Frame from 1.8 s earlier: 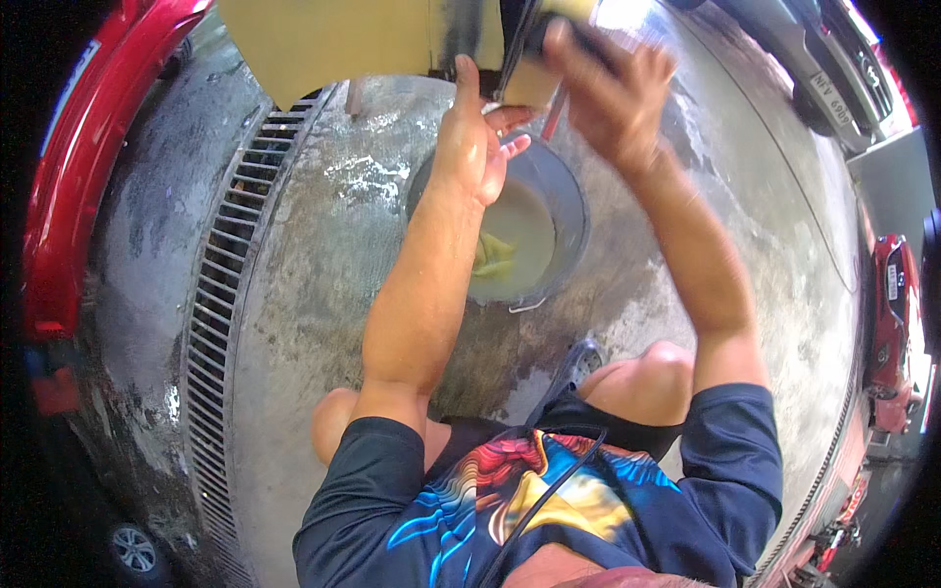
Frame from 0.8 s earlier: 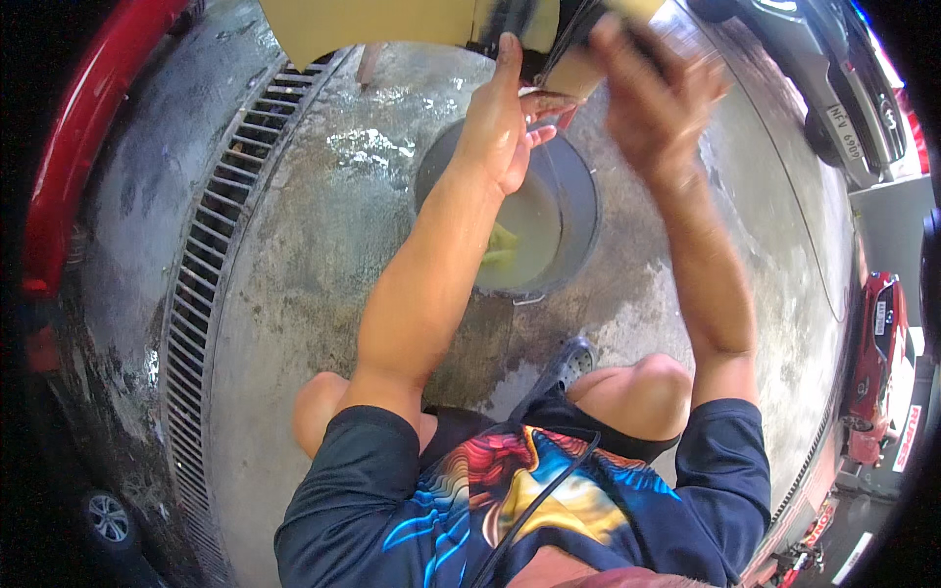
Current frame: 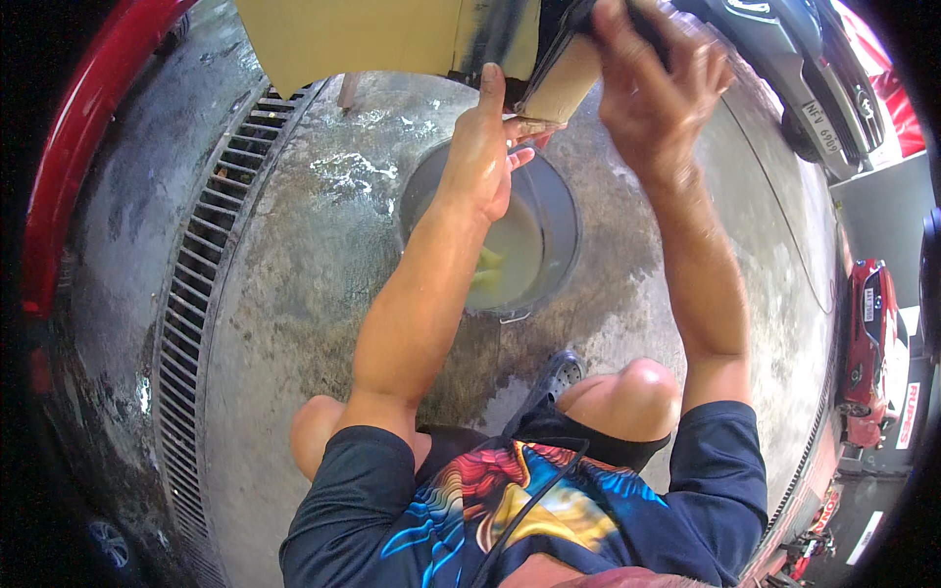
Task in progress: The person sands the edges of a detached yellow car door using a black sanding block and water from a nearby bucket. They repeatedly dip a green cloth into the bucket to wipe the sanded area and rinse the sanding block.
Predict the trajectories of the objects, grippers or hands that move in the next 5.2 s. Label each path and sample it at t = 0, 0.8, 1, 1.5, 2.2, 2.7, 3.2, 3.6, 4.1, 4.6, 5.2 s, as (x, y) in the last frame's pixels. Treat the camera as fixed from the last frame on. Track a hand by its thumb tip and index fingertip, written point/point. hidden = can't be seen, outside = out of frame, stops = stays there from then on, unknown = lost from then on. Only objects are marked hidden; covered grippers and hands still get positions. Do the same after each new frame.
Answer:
black sanding block: (635, 26) (662, 20) (573, 101) (643, 14) (577, 102) (615, 10) (590, 57) (610, 49) (556, 111) (621, 38) (550, 118)
left hand: (492, 68)/(536, 91) (487, 68)/(537, 94) (486, 67)/(533, 87) (486, 71)/(533, 94) (485, 66)/(531, 85) (474, 79)/(517, 90) (474, 75)/(519, 92) (482, 72)/(526, 93) (481, 70)/(526, 90) (489, 69)/(534, 88) (482, 71)/(524, 88)
right hand: (602, 64)/(591, 28) (605, 59)/(589, 33) (579, 99)/(550, 71) (623, 45)/(605, 2) (578, 107)/(547, 88) (603, 71)/(602, 29) (590, 88)/(586, 47) (582, 77)/(576, 35) (569, 112)/(534, 85) (589, 78)/(568, 46) (555, 120)/(523, 89)

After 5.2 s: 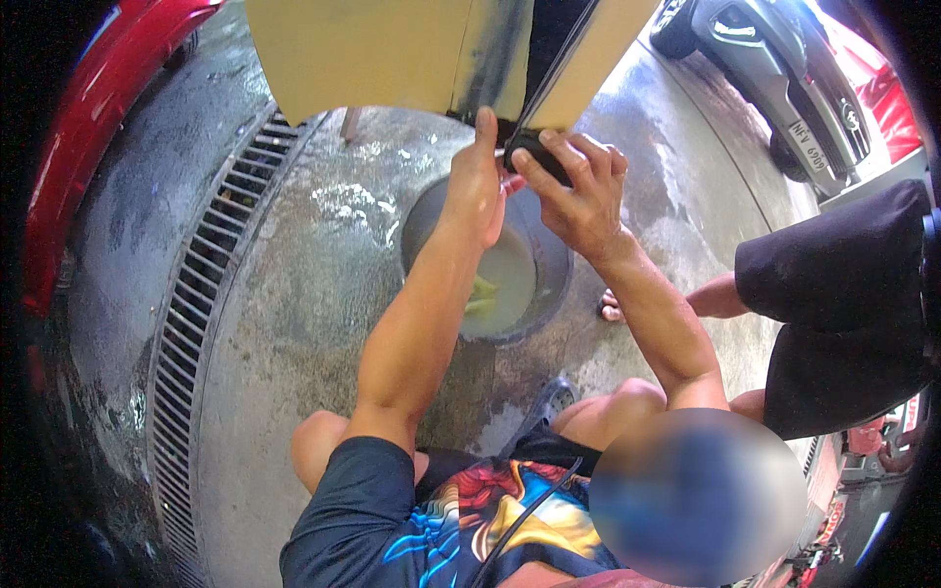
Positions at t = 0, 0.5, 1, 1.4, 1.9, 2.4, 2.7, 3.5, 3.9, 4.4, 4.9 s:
black sanding block: (540, 156) (602, 68) (593, 46) (579, 61) (569, 111) (556, 132) (575, 95) (556, 126) (561, 136) (566, 119) (625, 41)
right hand: (545, 157)/(516, 129) (587, 105)/(576, 62) (575, 113)/(578, 64) (556, 140)/(557, 94) (559, 139)/(546, 104) (552, 147)/(531, 122) (560, 135)/(554, 90) (552, 142)/(542, 102) (558, 146)/(546, 109) (570, 136)/(547, 106) (596, 85)/(586, 48)

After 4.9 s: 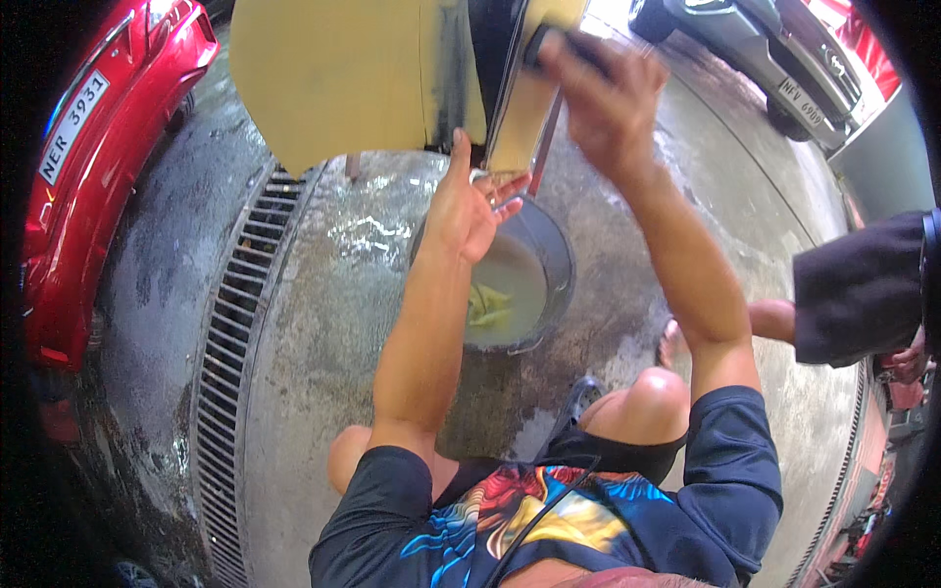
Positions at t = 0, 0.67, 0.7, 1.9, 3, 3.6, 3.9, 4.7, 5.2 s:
black sanding block: (566, 49) (513, 167) (520, 154) (572, 109) (479, 249) (473, 267) hidden hidden (469, 276)
green cloth: (488, 307) (488, 307) (488, 307) (488, 307) (488, 307) (470, 323) (498, 278) (503, 254) (648, 99)
left hand: (455, 135)/(504, 148) (456, 134)/(499, 149) (456, 135)/(500, 150) (464, 131)/(508, 154) (474, 250)/(464, 239) (476, 336)/(463, 326) (478, 282)/(474, 282) (500, 262)/(484, 249) (554, 127)/(563, 69)
right hand: (552, 96)/(528, 67) (519, 166)/(492, 147) (526, 157)/(501, 134) (530, 150)/(503, 126) (493, 268)/(479, 255) (480, 277)/(475, 263) (472, 274)/(470, 262) (479, 290)/(474, 283) (476, 288)/(471, 281)

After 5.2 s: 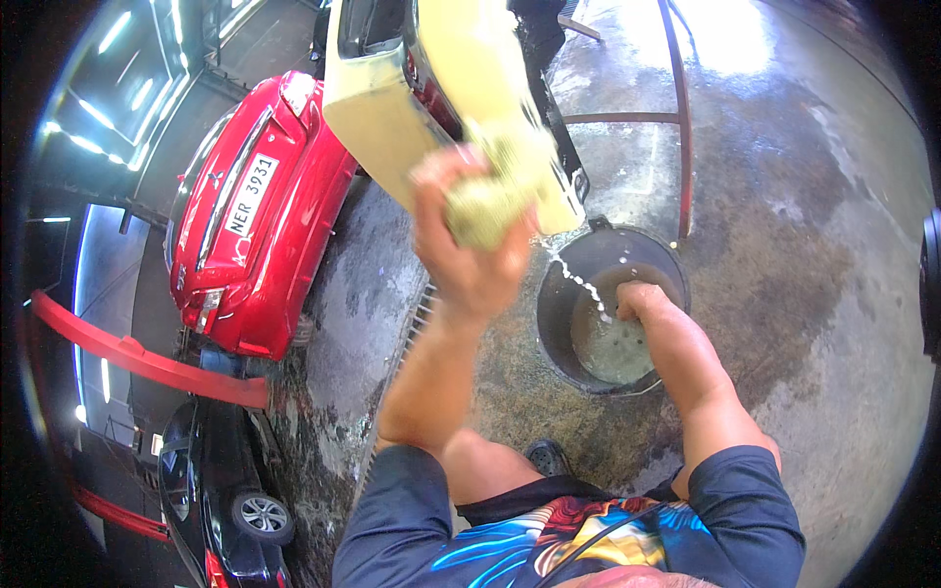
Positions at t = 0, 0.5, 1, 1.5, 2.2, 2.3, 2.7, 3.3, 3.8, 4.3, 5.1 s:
green cloth: (497, 188) (529, 102) (562, 240) (585, 278) (603, 311) (607, 326) (618, 354) hidden hidden hidden hidden
left hand: (528, 203)/(483, 163) (523, 98)/(529, 64) (585, 261)/(587, 251) (482, 59)/(451, 24) (599, 324)/(598, 302) (604, 338)/(601, 315) (609, 310)/(598, 312) (536, 137)/(424, 102) (585, 212)/(466, 170) (563, 156)/(427, 128) (555, 254)/(503, 236)
right hand: (627, 319)/(626, 311) (633, 312)/(633, 305) (632, 316)/(633, 307) (630, 311)/(633, 304) (633, 301)/(630, 290) (633, 302)/(632, 290) (633, 307)/(634, 301) (629, 310)/(628, 300) stops

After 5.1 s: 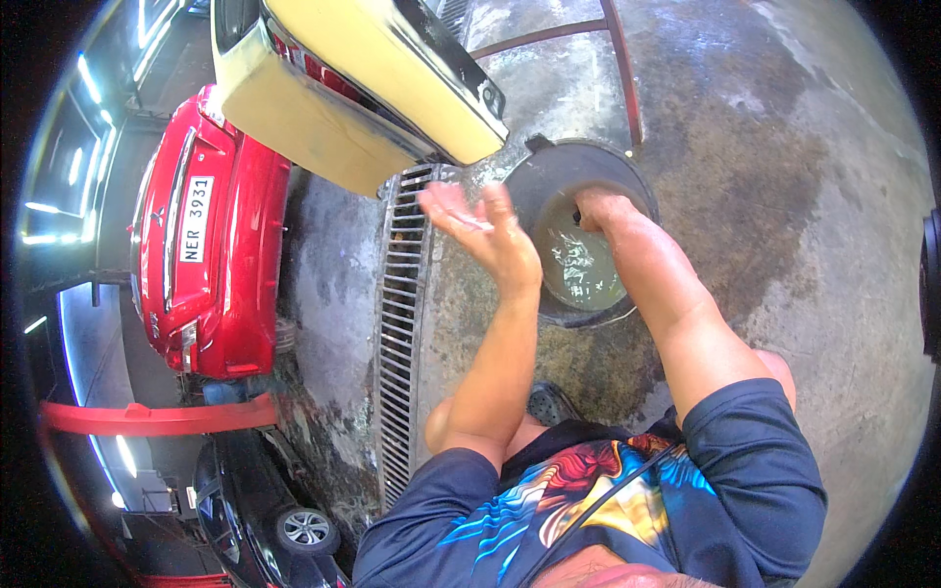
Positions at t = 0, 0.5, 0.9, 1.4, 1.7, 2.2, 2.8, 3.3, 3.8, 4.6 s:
black sanding block: (578, 215) (582, 216) (584, 218) (596, 201) (597, 233) (536, 65) (497, 123) (509, 143) (476, 159) (560, 131)
left hand: (485, 184)/(429, 181) (405, 205)/(489, 146) (413, 206)/(482, 145) (418, 200)/(487, 140) (403, 203)/(467, 147) (423, 154)/(506, 121) (426, 144)/(500, 118) stops
right hand: (594, 228)/(587, 217) (598, 224)/(587, 213) (599, 224)/(590, 214) (607, 214)/(600, 198) (603, 242)/(590, 231) (559, 81)/(515, 33) (527, 116)/(465, 94) (524, 146)/(465, 118) (520, 141)/(459, 127) (582, 143)/(538, 118)

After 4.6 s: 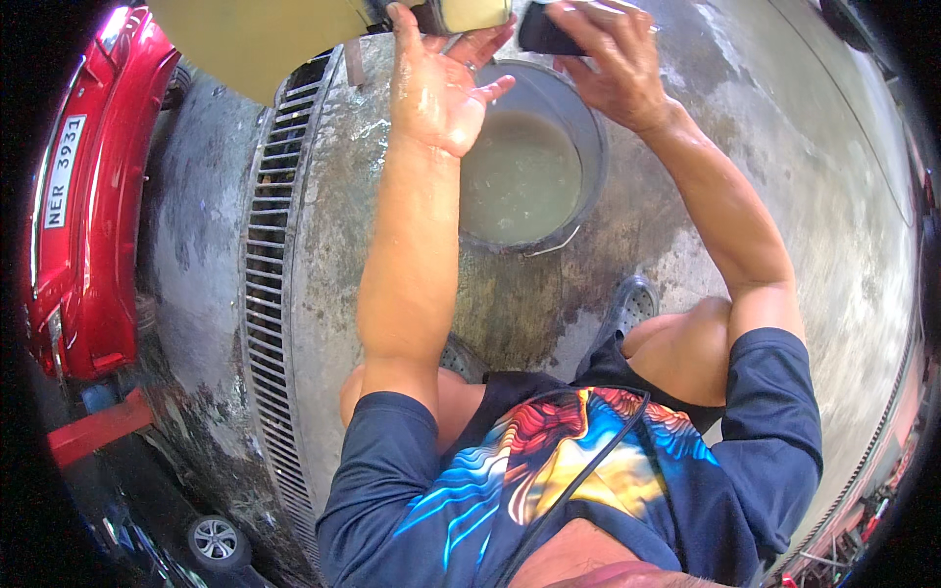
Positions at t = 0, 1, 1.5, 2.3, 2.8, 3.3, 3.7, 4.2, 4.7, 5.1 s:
black sanding block: (553, 29) (523, 24) (563, 34) (497, 29) (504, 31) (558, 39) (519, 33) (483, 32) (484, 33) (534, 26)
left hand: (389, 11)/(471, 6) (389, 11)/outside (394, 5)/outside (398, 0)/outside (391, 1)/outside (400, 1)/(448, 1) (395, 6)/(443, 1) (393, 10)/outside (388, 11)/outside (376, 11)/(425, 4)
right hand: (561, 52)/(549, 5) (514, 44)/(458, 17) (579, 54)/(556, 28) (521, 45)/(472, 36) (511, 52)/(466, 35) (569, 53)/(539, 46) (522, 52)/(476, 45) (512, 55)/(459, 43) (500, 59)/(447, 46) (546, 50)/(508, 26)

